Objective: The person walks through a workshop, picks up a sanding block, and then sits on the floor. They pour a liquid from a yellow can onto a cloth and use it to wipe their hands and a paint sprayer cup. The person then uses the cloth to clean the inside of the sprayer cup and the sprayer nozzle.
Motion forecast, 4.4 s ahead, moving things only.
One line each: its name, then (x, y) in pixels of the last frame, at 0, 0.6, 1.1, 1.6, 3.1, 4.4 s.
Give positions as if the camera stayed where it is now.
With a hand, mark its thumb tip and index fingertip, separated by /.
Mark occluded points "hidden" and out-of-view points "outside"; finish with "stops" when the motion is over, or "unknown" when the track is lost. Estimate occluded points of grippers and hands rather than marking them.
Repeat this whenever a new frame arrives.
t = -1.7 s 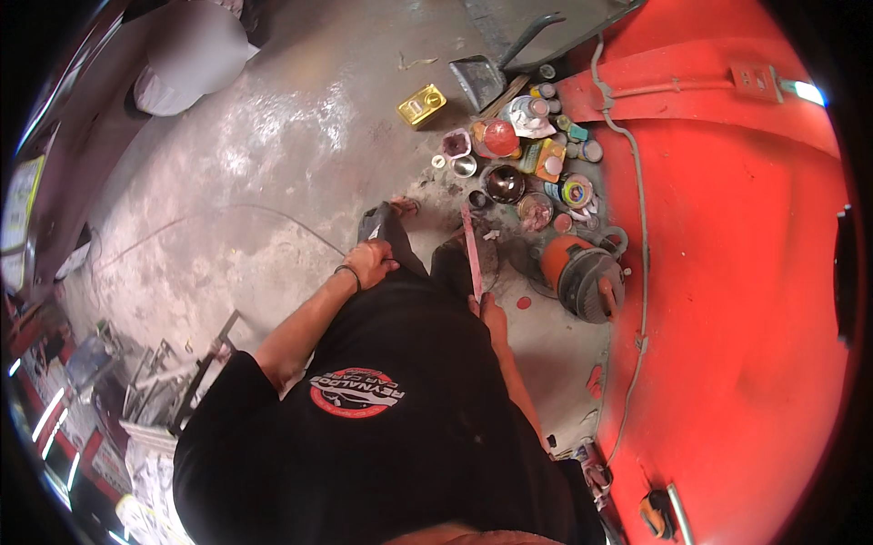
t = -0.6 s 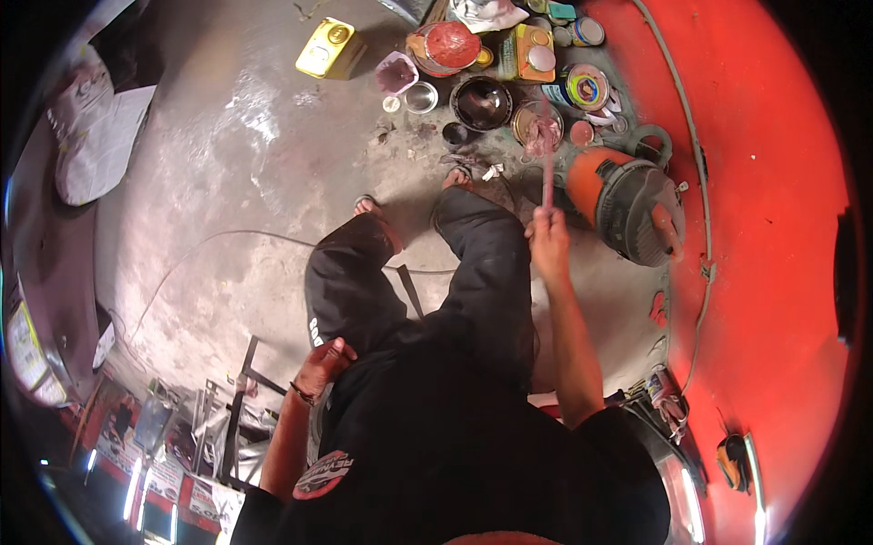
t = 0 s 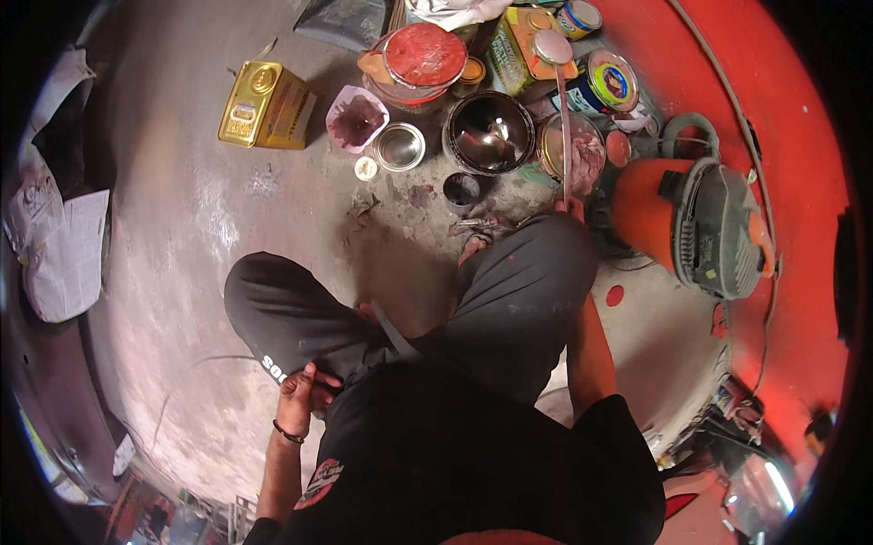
pink-stained mixing stick: (565, 136) (594, 138) (582, 115) (566, 134) (557, 145) (557, 145)
yellow rectangular metal can: (267, 106) (267, 106) (267, 106) (267, 106) (262, 183) (240, 203)
white cloth: (457, 10) (457, 10) (457, 10) (457, 10) outside (364, 258)
left hand: (307, 364)/(333, 385) (291, 328)/(317, 348) (303, 341)/(331, 360) (267, 172)/(240, 157) (258, 220)/(214, 180) (360, 294)/(359, 262)
right hand: (560, 198)/(559, 198) (578, 184)/(584, 182) (576, 166)/(579, 160) (561, 187)/(568, 182) outside (348, 213)/(345, 226)

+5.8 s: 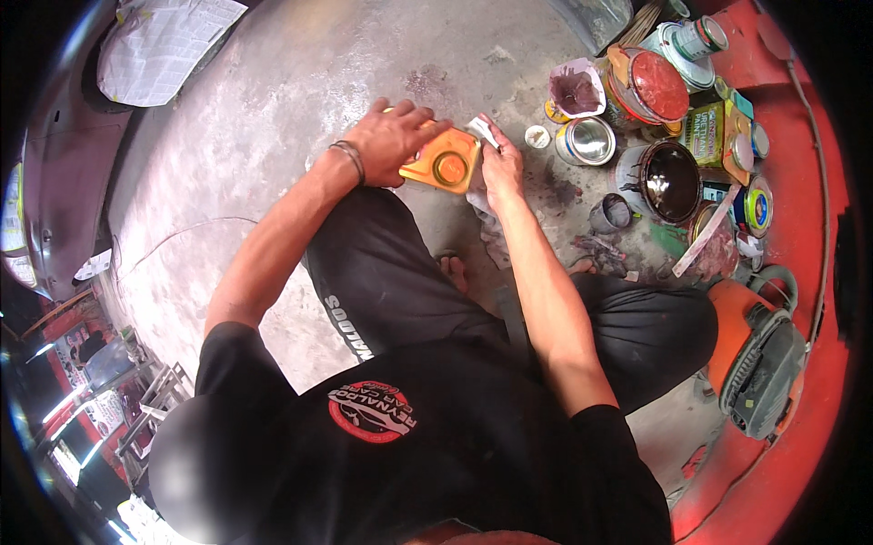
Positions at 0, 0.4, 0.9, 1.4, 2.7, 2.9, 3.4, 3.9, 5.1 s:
yellow rectangular metal can: (434, 157) (468, 174) (462, 163) (466, 171) (473, 13) (467, 23) stops
white cloth: (484, 143) (516, 170) (508, 239) (505, 245) (526, 158) (471, 127) (482, 136) (516, 170) (480, 123)
left hand: (399, 167)/(450, 121) (449, 174)/(497, 142) (492, 193)/(511, 170) (502, 207)/(520, 186) (482, 36)/(468, 26) (445, 81)/(499, 106) (424, 90)/(499, 113) (458, 87)/(537, 113) (450, 97)/(523, 119)
right hand: (483, 145)/(480, 118) (518, 168)/(515, 142) (533, 191)/(528, 169) (528, 197)/(527, 185) (550, 131)/(539, 126) (480, 132)/(484, 115) (475, 109)/(474, 99) (548, 111)/(525, 111) (487, 110)/(481, 118)

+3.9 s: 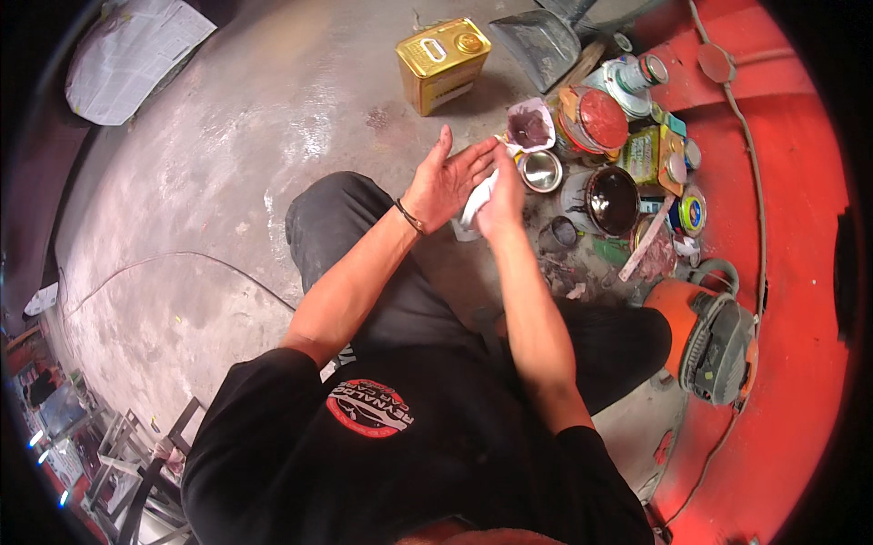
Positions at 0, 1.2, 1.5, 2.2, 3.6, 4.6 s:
white cloth: (477, 202) (453, 159) (447, 186) (506, 162) (504, 164) (441, 184)
left hand: (440, 126)/(502, 151) (433, 135)/(489, 155) (463, 162)/(468, 114) (487, 155)/(500, 173) (442, 111)/(485, 108) (387, 114)/(423, 105)
right hand: (508, 148)/(487, 148) (462, 148)/(452, 155) (482, 141)/(455, 151) (543, 134)/(520, 151) (548, 149)/(533, 131) (465, 166)/(455, 152)

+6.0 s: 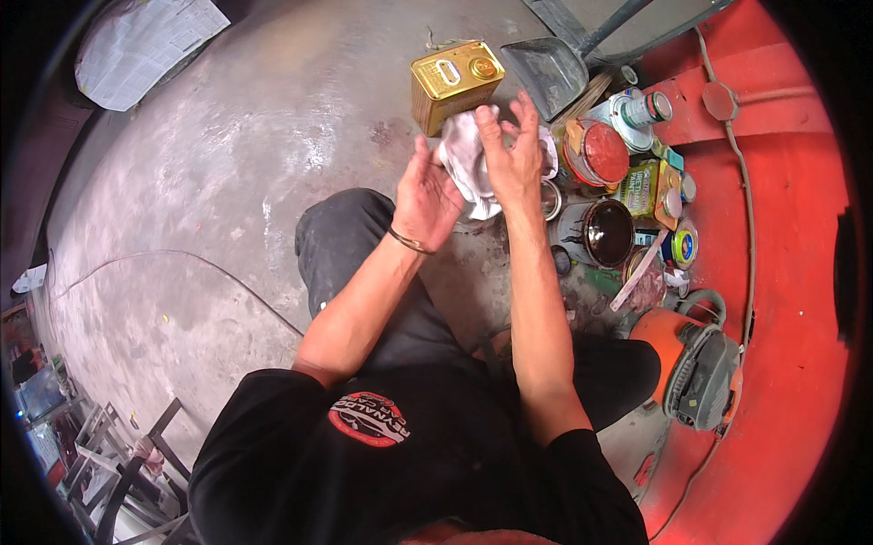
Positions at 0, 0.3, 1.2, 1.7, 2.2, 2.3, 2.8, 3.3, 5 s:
white cloth: (467, 161) (432, 148) (472, 151) (460, 154) (456, 185) (455, 138) (453, 140) (435, 193) (492, 216)
left hand: (437, 139)/(469, 126) (436, 143)/(457, 143) (469, 132)/(487, 136) (489, 167)/(501, 180) (494, 181)/(505, 164) (470, 154)/(481, 142) (458, 132)/(477, 136) (498, 185)/(513, 162) (483, 163)/(511, 155)
right hand: (472, 116)/(521, 99) (439, 161)/(440, 111) (547, 174)/(502, 147) (538, 126)/(489, 119) (558, 110)/(495, 94) (543, 135)/(470, 114) (552, 159)/(480, 161) (516, 148)/(473, 152) (494, 118)/(502, 98)

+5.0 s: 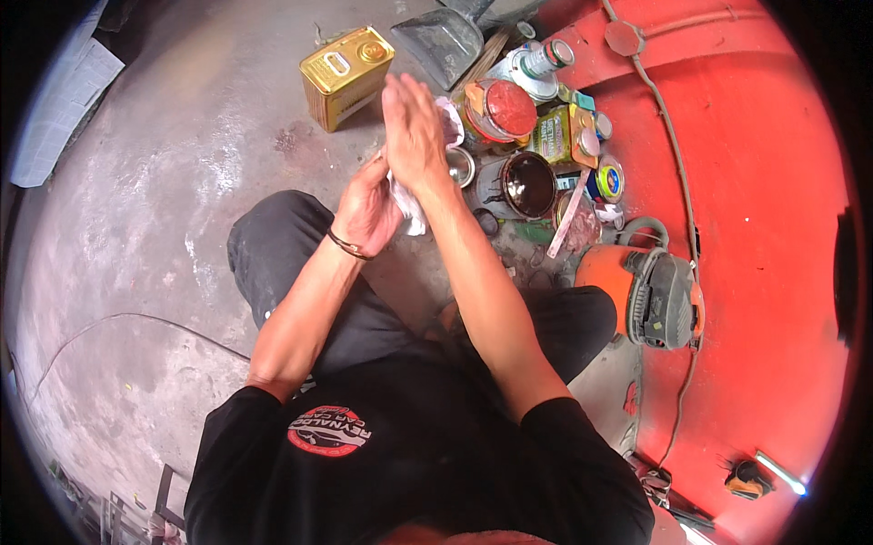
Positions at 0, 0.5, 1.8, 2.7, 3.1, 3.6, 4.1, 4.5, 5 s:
yellow rectangular metal can: (346, 76) (346, 76) (346, 76) (346, 76) (346, 76) (346, 76) (352, 76) (342, 76) (343, 126)
white cloth: (405, 195) (350, 169) (394, 206) (382, 157) (354, 162) (350, 159) (494, 272) (607, 374) (580, 322)
left hand: (386, 145)/(413, 131) (333, 130)/(418, 142) (269, 136)/(344, 86) (330, 145)/(406, 163) (353, 160)/(378, 154) (321, 135)/(351, 155) (367, 78)/(336, 30) (344, 78)/(323, 29) (338, 140)/(327, 78)
right hand: (389, 98)/(395, 77) (376, 156)/(373, 151) (418, 171)/(407, 148) (393, 126)/(381, 153) (352, 146)/(365, 125) (350, 173)/(361, 148) (501, 251)/(470, 270) (658, 361)/(656, 347) (601, 284)/(606, 286)

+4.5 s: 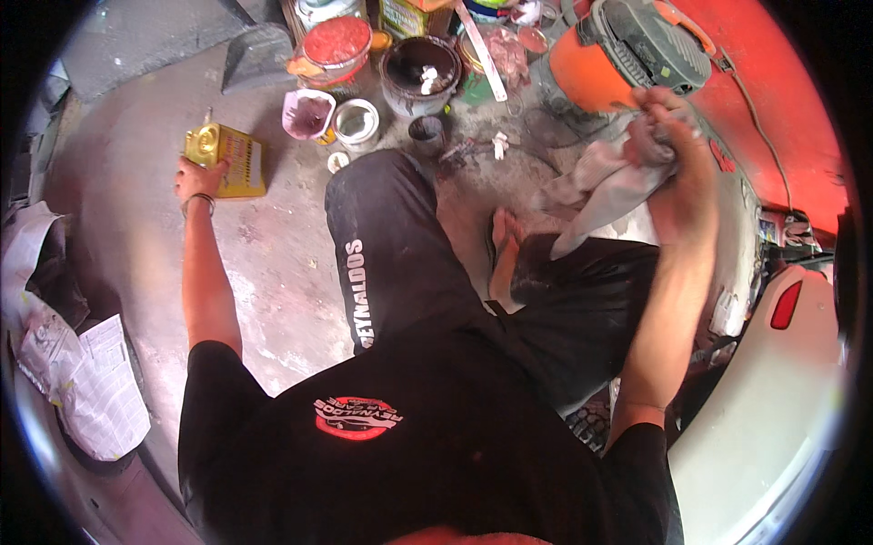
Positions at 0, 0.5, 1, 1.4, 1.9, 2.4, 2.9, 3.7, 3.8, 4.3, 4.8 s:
yellow rectangular metal can: (226, 161) (260, 187) (257, 196) (261, 189) (258, 186) (257, 190) (257, 196) (259, 185) (258, 189) (259, 181) (282, 203)
white cloth: (610, 180) (573, 134) (532, 85) (589, 55) (618, 61) (602, 7) outside (530, 42) stops
crumpled pink-stained rag: (507, 54) (507, 54) (500, 52) outside hidden hidden hidden hidden hidden hidden hidden
left hand: (227, 162)/(180, 158) (266, 199)/(213, 180) (258, 211)/(203, 193) (263, 208)/(207, 190) (265, 200)/(211, 183) (260, 204)/(206, 188) (257, 209)/(204, 192) (262, 203)/(208, 187) (262, 204)/(208, 188) (265, 199)/(210, 183) (280, 229)/(241, 182)
right hand: (665, 115)/(650, 99) (565, 79)/(576, 75) (504, 72)/(515, 55) outside outside outside outside (536, 61)/(525, 46) (535, 52)/(528, 36) (473, 110)/(486, 114) (460, 166)/(448, 152)

